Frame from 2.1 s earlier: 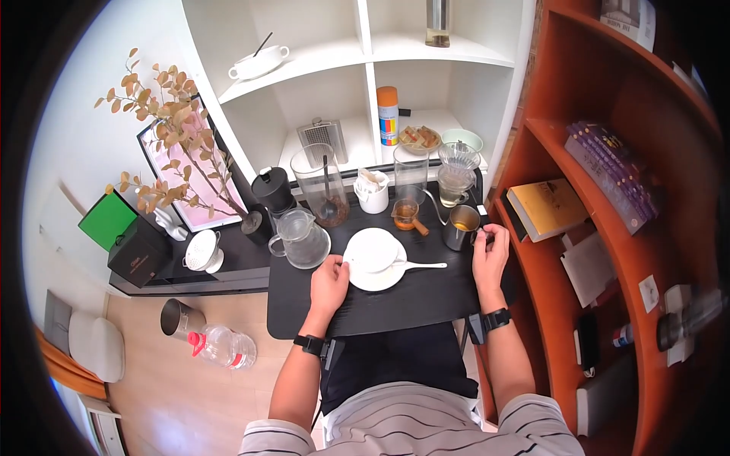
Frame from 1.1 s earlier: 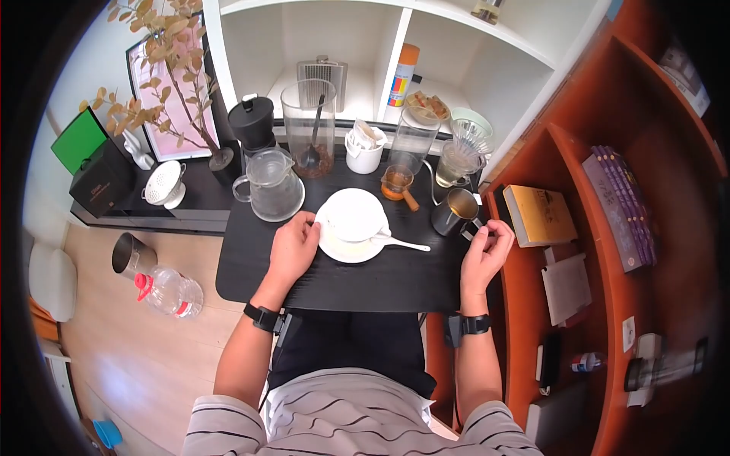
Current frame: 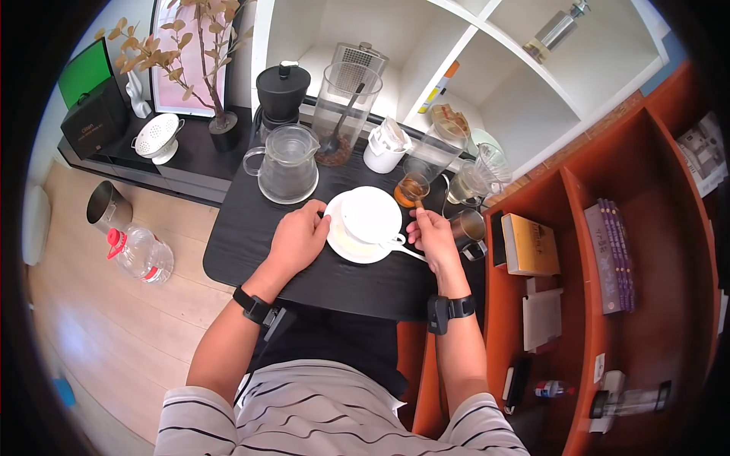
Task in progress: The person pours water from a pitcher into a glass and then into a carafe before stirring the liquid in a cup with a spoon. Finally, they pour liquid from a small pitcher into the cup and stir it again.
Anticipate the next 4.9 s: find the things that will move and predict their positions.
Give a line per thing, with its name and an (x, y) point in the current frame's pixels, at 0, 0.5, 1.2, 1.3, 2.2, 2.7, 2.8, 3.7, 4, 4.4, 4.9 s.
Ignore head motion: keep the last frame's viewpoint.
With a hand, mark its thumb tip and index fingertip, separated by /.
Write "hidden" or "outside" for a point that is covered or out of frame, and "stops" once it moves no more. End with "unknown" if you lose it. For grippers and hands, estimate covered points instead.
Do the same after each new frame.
small glass pitcher with wooden handle: (412, 190) (412, 191) (411, 196) (411, 199) (397, 203) (384, 198) (383, 196) (382, 193) (382, 191) (380, 184) (390, 173)
right hand: (418, 207)/(408, 215) (425, 205)/(413, 215) (432, 221)/(421, 232) (432, 224)/(421, 236) (420, 228)/(412, 236) (408, 223)/(401, 228) (406, 221)/(400, 227) unknown

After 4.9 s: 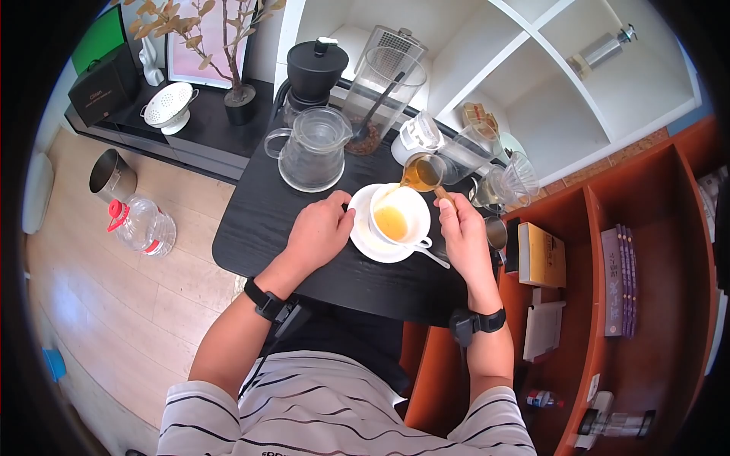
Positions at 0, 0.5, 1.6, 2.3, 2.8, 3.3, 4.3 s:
small glass pitcher with wooden handle: (423, 172) (441, 186) (427, 183) (431, 173) (449, 194) (434, 206) (437, 206)
right hand: (442, 201)/(438, 204) (458, 214)/(453, 216) (445, 217)/(443, 212) (447, 202)/(449, 201) (463, 224)/(464, 221) (448, 242)/(452, 232) (451, 241)/(458, 230)

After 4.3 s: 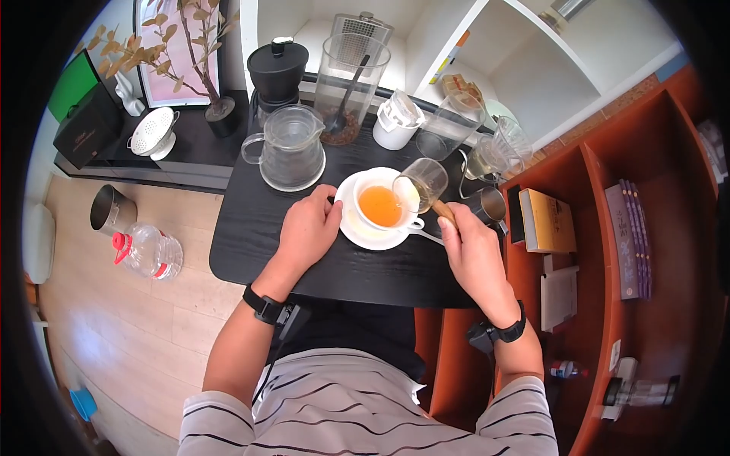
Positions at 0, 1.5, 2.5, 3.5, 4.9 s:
small glass pitcher with wooden handle: (421, 185) (429, 174) (432, 168) stops
right hand: (441, 219)/(448, 207) (439, 186)/(426, 202) (520, 230)/(514, 234) (454, 251)/(457, 244) (452, 252)/(456, 241)

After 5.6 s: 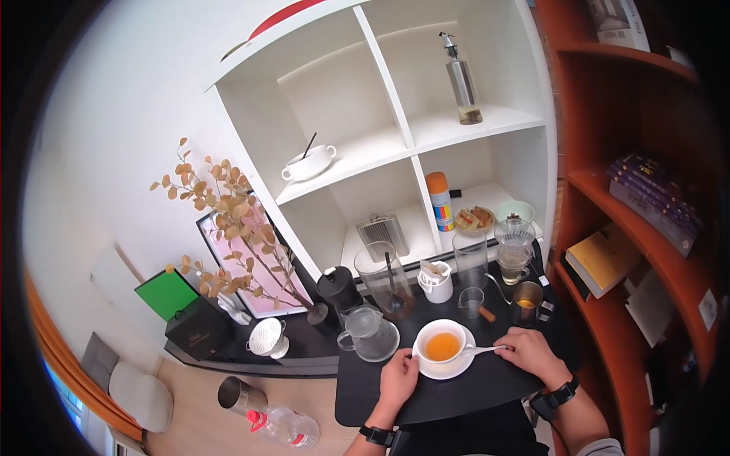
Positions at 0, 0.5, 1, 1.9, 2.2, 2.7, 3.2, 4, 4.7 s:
white spoon: (484, 349) (499, 328) (457, 331) (452, 322) (443, 328) (448, 323) (457, 326) stops
right hand: (498, 352)/(498, 346) (512, 340)/(513, 335) (472, 327)/(472, 323) (454, 307)/(449, 310) (451, 315)/(447, 318) stops

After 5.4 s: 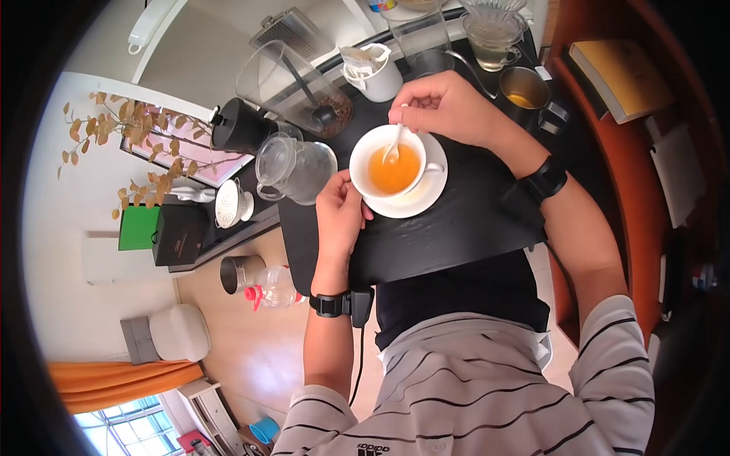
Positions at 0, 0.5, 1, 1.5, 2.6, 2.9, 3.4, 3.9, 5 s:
white spoon: (396, 140) (413, 128) (425, 131) (407, 130) (410, 137) (426, 129) (407, 135) (398, 121) (420, 111)
left hand: (357, 180)/(364, 175) (367, 160)/(376, 153) (370, 156)/(377, 148) (370, 156)/(377, 149) (370, 156)/(379, 149) (373, 153)/(381, 146) stops
right hand: (390, 120)/(390, 123) (397, 101)/(399, 107) (411, 96)/(412, 102) (410, 106)/(406, 108) (409, 104)/(411, 112) (413, 102)/(414, 105) (408, 109)/(410, 114) (410, 102)/(413, 104) (416, 95)/(423, 96)

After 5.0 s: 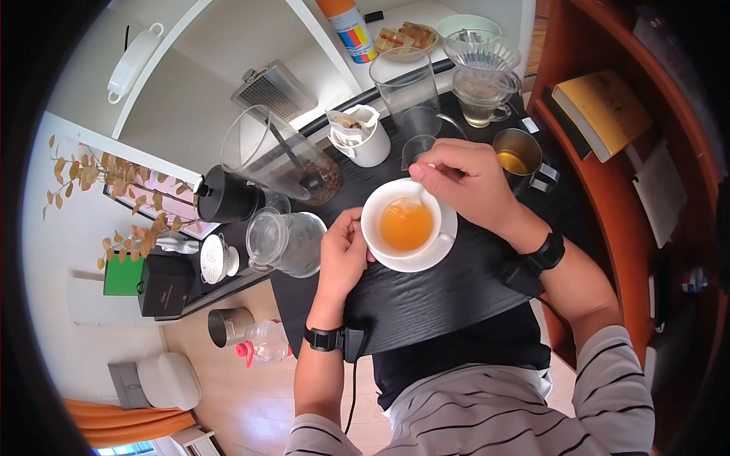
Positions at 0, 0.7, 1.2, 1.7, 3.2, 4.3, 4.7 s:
white spoon: (417, 192) (403, 214) (395, 205) (397, 199) (402, 213) (415, 204) (409, 211)
right hand: (413, 175)/(419, 174) (406, 190)/(410, 187) (407, 189)/(411, 188) (408, 183)/(412, 181) (406, 189)/(408, 189) (406, 181)/(408, 187) (404, 191)/(406, 197)

